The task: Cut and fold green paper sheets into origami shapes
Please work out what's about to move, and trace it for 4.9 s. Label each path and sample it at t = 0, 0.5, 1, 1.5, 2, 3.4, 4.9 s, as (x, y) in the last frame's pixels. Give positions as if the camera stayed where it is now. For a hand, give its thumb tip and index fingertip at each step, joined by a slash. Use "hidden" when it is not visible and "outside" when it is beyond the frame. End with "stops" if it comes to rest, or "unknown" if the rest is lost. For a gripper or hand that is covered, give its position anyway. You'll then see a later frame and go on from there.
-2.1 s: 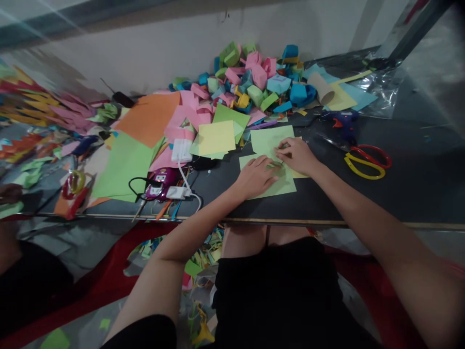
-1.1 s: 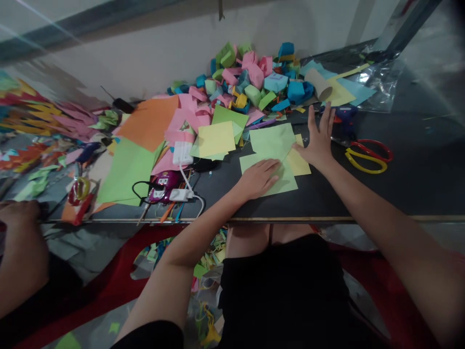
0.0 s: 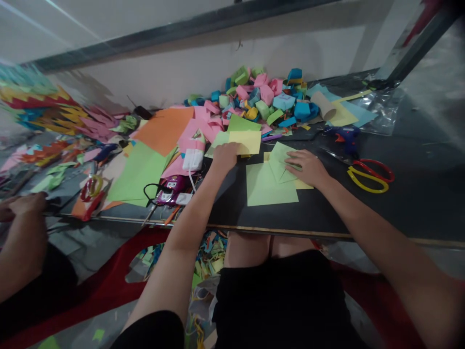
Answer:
stack of yellow and green paper sheets: (242, 142) (244, 132) (229, 122) (207, 134) (200, 144) stops
narrow yellow paper strip: hidden hidden (235, 146) (231, 159) stops
left hand: (233, 154)/(240, 148) (251, 144)/(240, 135) (215, 129)/(219, 120) (206, 150)/(204, 143) (248, 135)/(240, 129) (227, 135)/(236, 137) (276, 163)/(280, 161)
right hand: (285, 165)/(280, 163) (285, 166)/(281, 163) (285, 165)/(280, 163) (285, 166)/(281, 163) (285, 166)/(280, 162) (284, 167)/(281, 162) (300, 168)/(285, 168)

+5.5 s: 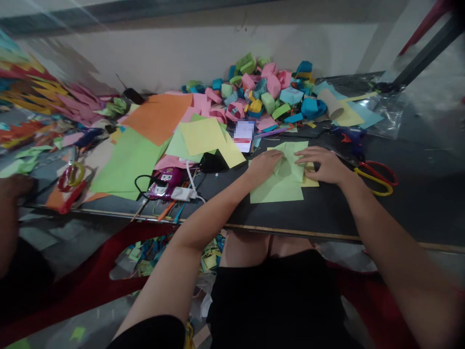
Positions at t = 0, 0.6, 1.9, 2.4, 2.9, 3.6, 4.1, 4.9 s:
flat light green paper square: (276, 182) (276, 182) (276, 182) (276, 182) (276, 182) (284, 188) stops
left hand: (272, 160)/(283, 156) (253, 133)/(237, 119) (257, 133)/(238, 128) (256, 133)/(238, 126) (255, 128)/(241, 120) (278, 167)/(282, 166) (279, 171)/(281, 166) (281, 177)/(286, 177)
right hand: (306, 169)/(294, 166) (300, 175)/(294, 176) (300, 175)/(293, 177) (300, 175)/(293, 177) (300, 176)/(293, 177) (303, 169)/(297, 172) (290, 162)/(287, 157) (287, 162)/(286, 161)

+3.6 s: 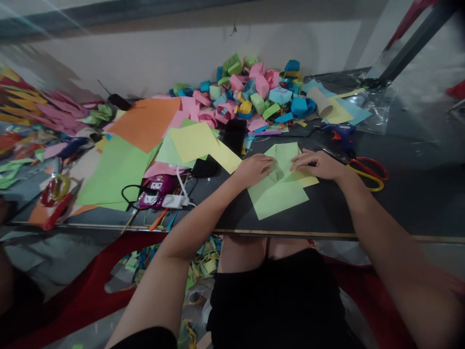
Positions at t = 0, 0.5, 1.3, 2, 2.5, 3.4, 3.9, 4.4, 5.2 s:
left hand: (271, 168)/(275, 166) (273, 172)/(274, 167) (274, 178)/(279, 178) (274, 180)/(279, 179) (273, 183)/(274, 182) (285, 187)/(283, 182) (293, 199)/(285, 182) (292, 200)/(285, 184) (269, 162)/(272, 163)
right hand: (295, 169)/(290, 172) (282, 163)/(280, 157) (280, 163)/(278, 162) (279, 162)/(277, 162) (279, 162)/(277, 162) (278, 160)/(277, 160) (275, 170)/(280, 137) (293, 155)/(318, 117) (281, 164)/(278, 163)

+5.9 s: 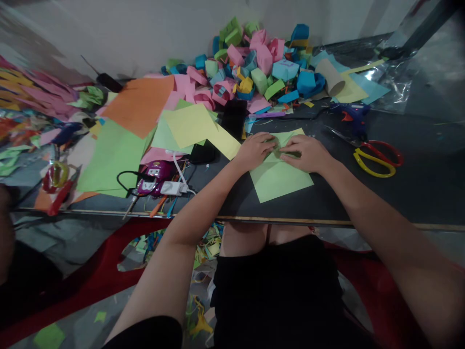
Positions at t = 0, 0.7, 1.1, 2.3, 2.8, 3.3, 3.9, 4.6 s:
left hand: (271, 148)/(278, 144) (274, 152)/(280, 139) (271, 148)/(279, 145) (270, 152)/(276, 155) (270, 153)/(277, 153) (271, 154)/(276, 155) (267, 153)/(281, 155) (275, 165)/(279, 160)
right hand: (280, 156)/(276, 153) (283, 150)/(282, 141) (284, 148)/(282, 138) (287, 175)/(274, 153) (290, 161)/(281, 159) (282, 152)/(285, 150) (283, 145)/(282, 140) (283, 143)/(281, 142)

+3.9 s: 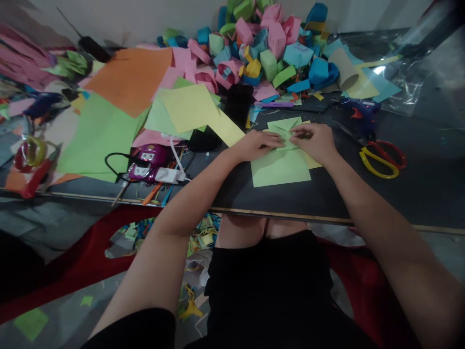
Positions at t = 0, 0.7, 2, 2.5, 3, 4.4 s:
flat light green paper square: (280, 160) (280, 160) (292, 164) stops
left hand: (272, 145)/(286, 148) (279, 158)/(282, 154) (281, 155)/(287, 147) (277, 166)/(286, 152) (275, 166)/(283, 156) (288, 149)/(275, 153)
right hand: (289, 138)/(288, 132) (289, 136)/(287, 135) (294, 145)/(290, 144) (294, 140)/(290, 142) (295, 140)/(290, 142) (293, 150)/(287, 143)

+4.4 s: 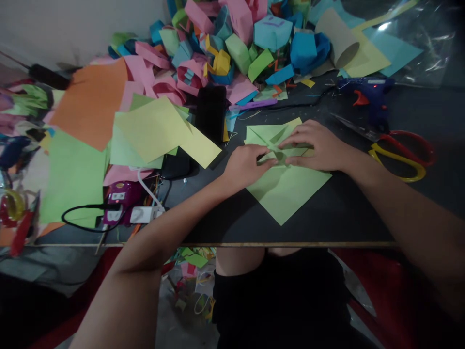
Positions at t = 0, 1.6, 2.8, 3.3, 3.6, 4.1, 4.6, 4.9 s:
left hand: (278, 159)/(263, 166) (273, 152)/(267, 151) (277, 187)/(281, 166) (276, 188)/(279, 167) stops
right hand: (283, 162)/(277, 150) (286, 168)/(285, 175) (288, 158)/(279, 160) (287, 158)/(279, 158) (287, 157)/(279, 159) (287, 157)/(279, 159) (286, 157)/(273, 152) (279, 157)/(264, 144)

